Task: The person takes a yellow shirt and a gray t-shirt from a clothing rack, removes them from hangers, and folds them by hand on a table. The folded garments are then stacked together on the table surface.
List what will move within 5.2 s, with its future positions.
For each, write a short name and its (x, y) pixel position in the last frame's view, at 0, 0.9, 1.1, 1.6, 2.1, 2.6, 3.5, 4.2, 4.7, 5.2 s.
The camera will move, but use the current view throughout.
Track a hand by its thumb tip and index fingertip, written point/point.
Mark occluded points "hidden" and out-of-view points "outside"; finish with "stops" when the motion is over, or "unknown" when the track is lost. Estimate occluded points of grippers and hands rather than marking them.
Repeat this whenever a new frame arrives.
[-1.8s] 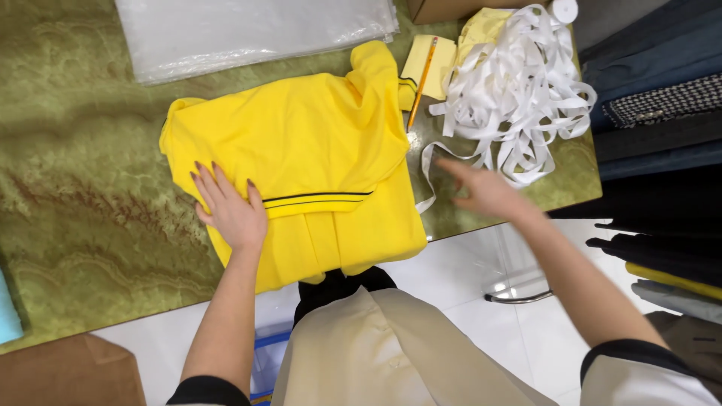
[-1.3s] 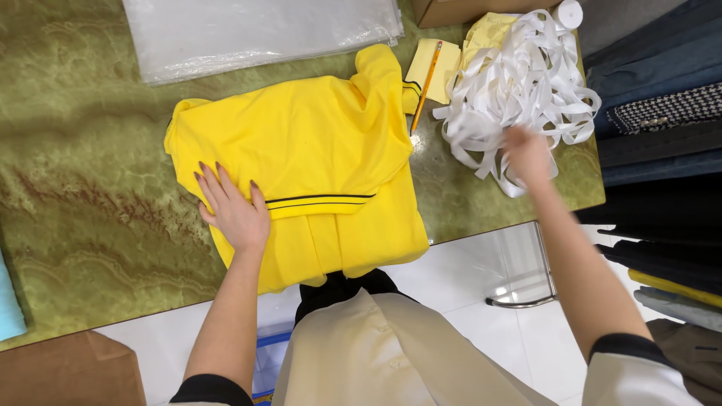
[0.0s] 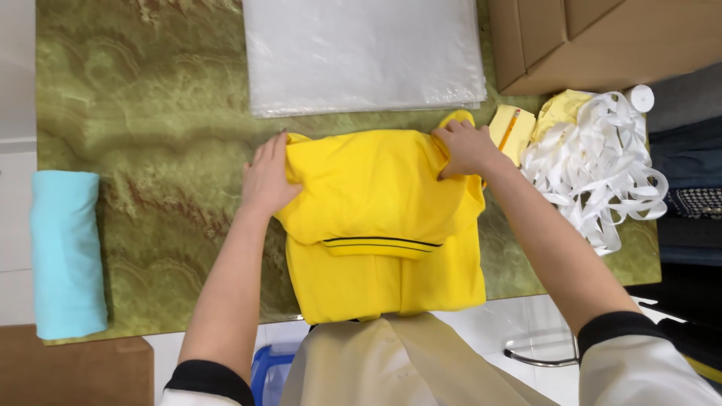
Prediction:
yellow polo shirt: (381, 220) (380, 207) (377, 194) (377, 207) (377, 207) (376, 202) stops
left hand: (299, 189)/(284, 136) (280, 152)/(275, 144) (260, 138)/(256, 141) (277, 210)/(283, 194) (302, 217)/(307, 179) (282, 175)/(277, 180) (326, 172)/(329, 171) (341, 203)/(328, 180) (347, 179)/(340, 145) (322, 174)/(309, 120)
right hand: (440, 177)/(436, 137) (457, 153)/(457, 133) (459, 128)/(466, 105) (457, 178)/(452, 161) (460, 180)/(459, 136) (473, 146)/(472, 146) (447, 185)/(436, 148) (422, 180)/(436, 166) (399, 183)/(394, 138) (431, 149)/(431, 107)

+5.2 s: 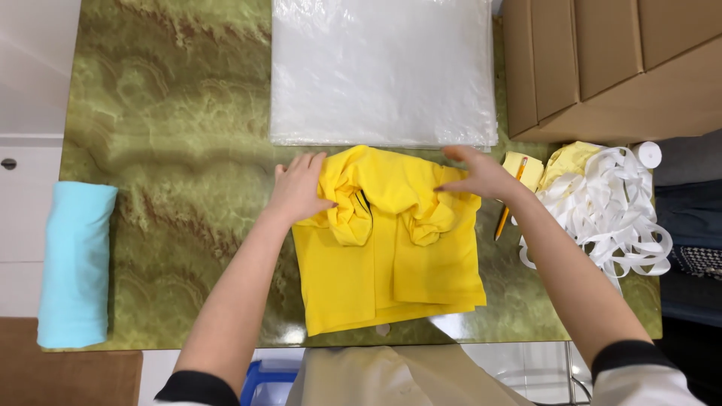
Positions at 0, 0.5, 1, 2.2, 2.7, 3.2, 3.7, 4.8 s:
yellow polo shirt: (387, 239) (387, 238) (387, 206) (391, 230) (393, 246) (392, 247) (390, 249) (178, 263)
left hand: (333, 209)/(326, 156) (318, 202)/(322, 183) (327, 241)/(327, 217) (358, 259)/(353, 232) (356, 272)/(355, 263) (377, 250)/(375, 224) (368, 268)/(349, 228) (165, 323)/(122, 338)
right hand: (441, 195)/(445, 154) (442, 202)/(447, 189) (446, 234)/(445, 210) (434, 248)/(442, 229) (391, 244)/(400, 214) (398, 254)/(407, 221) (436, 268)/(441, 217) (196, 223)/(170, 206)

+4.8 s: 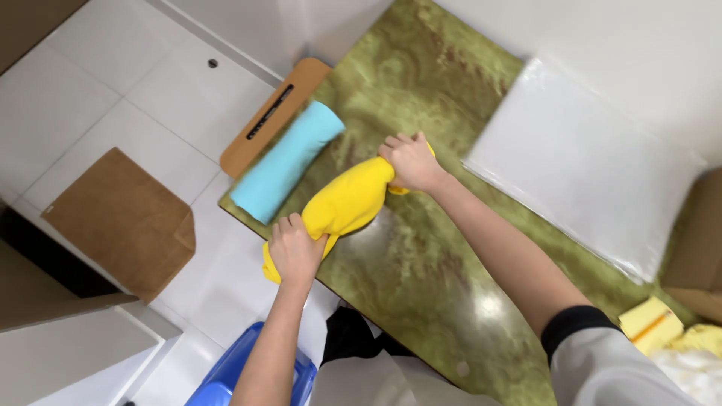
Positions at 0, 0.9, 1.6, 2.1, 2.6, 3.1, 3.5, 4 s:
yellow polo shirt: (344, 203) (320, 179) (322, 177) (311, 185) stops
left hand: (324, 240)/(300, 228) (324, 198)/(292, 159) (328, 197)/(294, 159) (391, 197)/(374, 164) (512, 281)/(512, 259) (584, 363)/(589, 322) (600, 392)/(605, 349) outside/(607, 396)
right hand: (392, 184)/(387, 161) (323, 140)/(343, 112) (330, 136)/(349, 109) (450, 196)/(461, 179) (578, 297)/(597, 283) (648, 382)/(671, 366) outside/(680, 394) outside

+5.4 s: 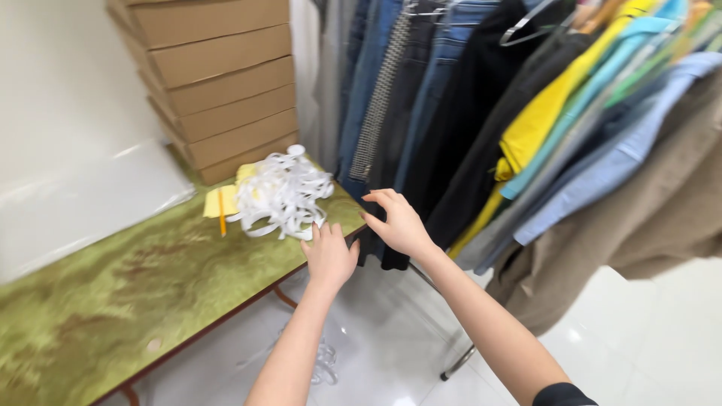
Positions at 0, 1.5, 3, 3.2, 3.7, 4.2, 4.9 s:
gray t-shirt: (541, 186) (541, 186) (600, 140) (610, 143) (574, 234) (575, 297) (554, 325)
white wire hanger: hidden hidden (689, 20) (698, 26) (667, 107) (651, 182) (618, 210)
left hand: (357, 244)/(339, 232) (560, 78)/(558, 66) (590, 82)/(598, 68) (586, 85)/(595, 70) (620, 98)/(638, 75) (605, 154)/(612, 130) (555, 174)/(557, 167)
right hand: (364, 218)/(363, 201) (604, 38)/(613, 29) (696, 31)/(684, 40) (694, 38)/(686, 56) (653, 147)/(657, 163) (657, 224)/(666, 242) (638, 255)/(642, 266)

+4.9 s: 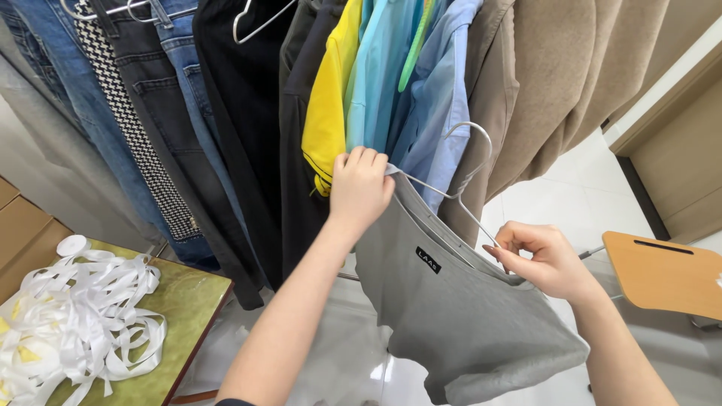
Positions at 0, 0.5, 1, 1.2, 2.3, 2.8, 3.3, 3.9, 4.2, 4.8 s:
gray t-shirt: (451, 316) (421, 309) (363, 299) (343, 293) (310, 264) (341, 249) (337, 245) (323, 242) (329, 235) (312, 243)
white wire hanger: (457, 203) (436, 215) (405, 231) (388, 242) (508, 162) (475, 63) (510, 13) outside outside (409, 21)
left hand: (385, 175)/(384, 167) (335, 206)/(328, 205) (311, 210)/(307, 217) (273, 204)/(271, 212) (323, 173)/(316, 191) (342, 159)/(334, 174) (337, 153)/(333, 167) (330, 147)/(328, 159) (329, 150)/(329, 161) (310, 143)/(308, 156)
right hand: (493, 250)/(500, 260) (474, 251)/(484, 261) (397, 238)/(416, 256) (381, 241)/(406, 259) (530, 99)/(546, 172) outside/(532, 9) outside outside outside outside

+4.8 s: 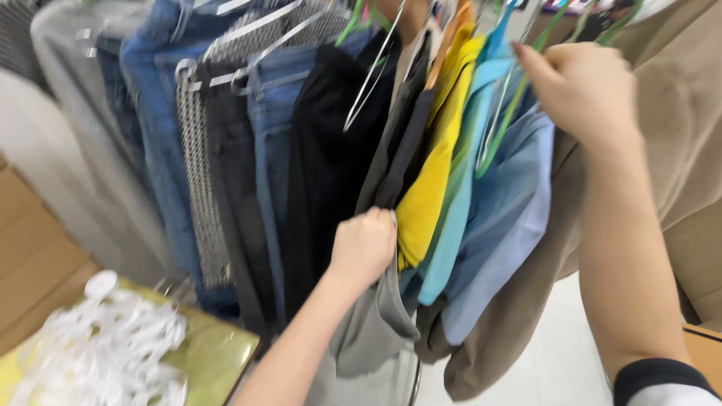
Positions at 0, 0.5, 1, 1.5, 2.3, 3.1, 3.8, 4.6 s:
gray t-shirt: (375, 321) (328, 361) outside outside outside outside hidden outside
left hand: (390, 221)/(384, 232) (323, 233)/(321, 249) (214, 343)/(211, 355) outside outside unknown
right hand: (517, 43)/(554, 98) (333, 390)/(348, 341) (342, 355)/(338, 352) (335, 334)/(332, 342) outside outside outside outside

